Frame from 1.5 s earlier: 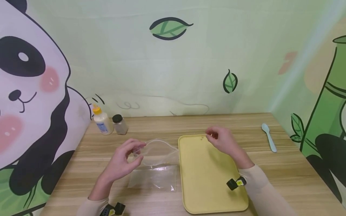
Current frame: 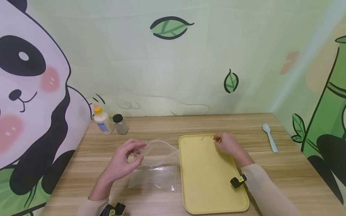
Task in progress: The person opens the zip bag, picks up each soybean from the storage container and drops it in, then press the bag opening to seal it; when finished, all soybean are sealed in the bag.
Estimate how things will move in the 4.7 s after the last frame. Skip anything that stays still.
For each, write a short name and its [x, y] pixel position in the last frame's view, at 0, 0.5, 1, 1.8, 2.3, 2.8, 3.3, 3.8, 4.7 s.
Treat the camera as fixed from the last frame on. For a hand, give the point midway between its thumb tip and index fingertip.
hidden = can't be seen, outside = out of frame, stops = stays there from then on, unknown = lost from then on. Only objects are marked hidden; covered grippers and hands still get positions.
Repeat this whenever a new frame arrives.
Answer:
small yellow soybean: [215, 142] [214, 142] [214, 143] [214, 141] [213, 139] [210, 136] [207, 134] [202, 133] [186, 135]
right hand: [210, 139] [209, 140] [209, 141] [210, 140] [209, 138] [206, 136] [203, 134] [197, 133] [184, 134]

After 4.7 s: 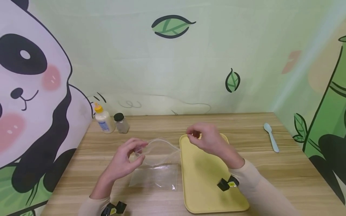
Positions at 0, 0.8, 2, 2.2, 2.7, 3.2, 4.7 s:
small yellow soybean: [188, 134] [174, 137] hidden hidden hidden hidden hidden
right hand: [185, 133] [174, 135] [172, 136] [174, 135] [185, 129] [196, 126] [215, 132]

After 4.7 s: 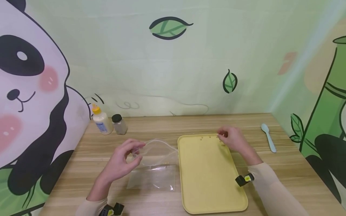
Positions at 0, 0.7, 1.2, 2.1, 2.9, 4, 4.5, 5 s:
small yellow soybean: [221, 143] [221, 143] [221, 142] [220, 144] [220, 142] [204, 135] [194, 135] [180, 137]
right hand: [213, 133] [215, 139] [215, 141] [215, 142] [214, 140] [200, 135] [191, 135] [179, 135]

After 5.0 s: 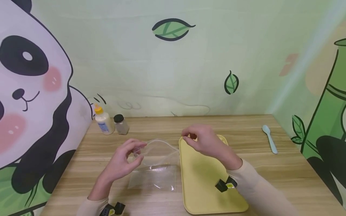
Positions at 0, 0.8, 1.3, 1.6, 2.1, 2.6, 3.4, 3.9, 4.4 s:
small yellow soybean: [183, 137] [166, 141] [164, 143] hidden hidden hidden hidden hidden hidden
right hand: [181, 135] [166, 139] [163, 142] [167, 140] [180, 134] [193, 132] [206, 133] [211, 136] [216, 138]

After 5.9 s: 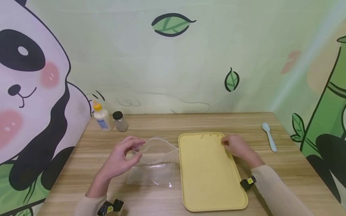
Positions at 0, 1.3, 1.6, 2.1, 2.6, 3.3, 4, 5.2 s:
small yellow soybean: [222, 143] [217, 140] [213, 138] [208, 134] [201, 133] [186, 132] [171, 136] hidden
right hand: [218, 142] [211, 138] [208, 136] [203, 133] [197, 132] [184, 130] [170, 135] [175, 135]

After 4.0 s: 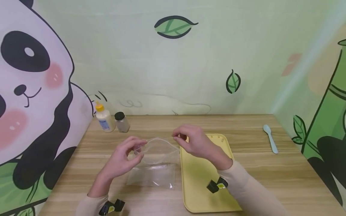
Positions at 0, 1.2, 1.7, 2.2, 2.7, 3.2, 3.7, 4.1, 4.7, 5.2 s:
right hand: [172, 136] [176, 136] [187, 132] [198, 129] [202, 131] [198, 135] [197, 137] [198, 137] [198, 136] [195, 132]

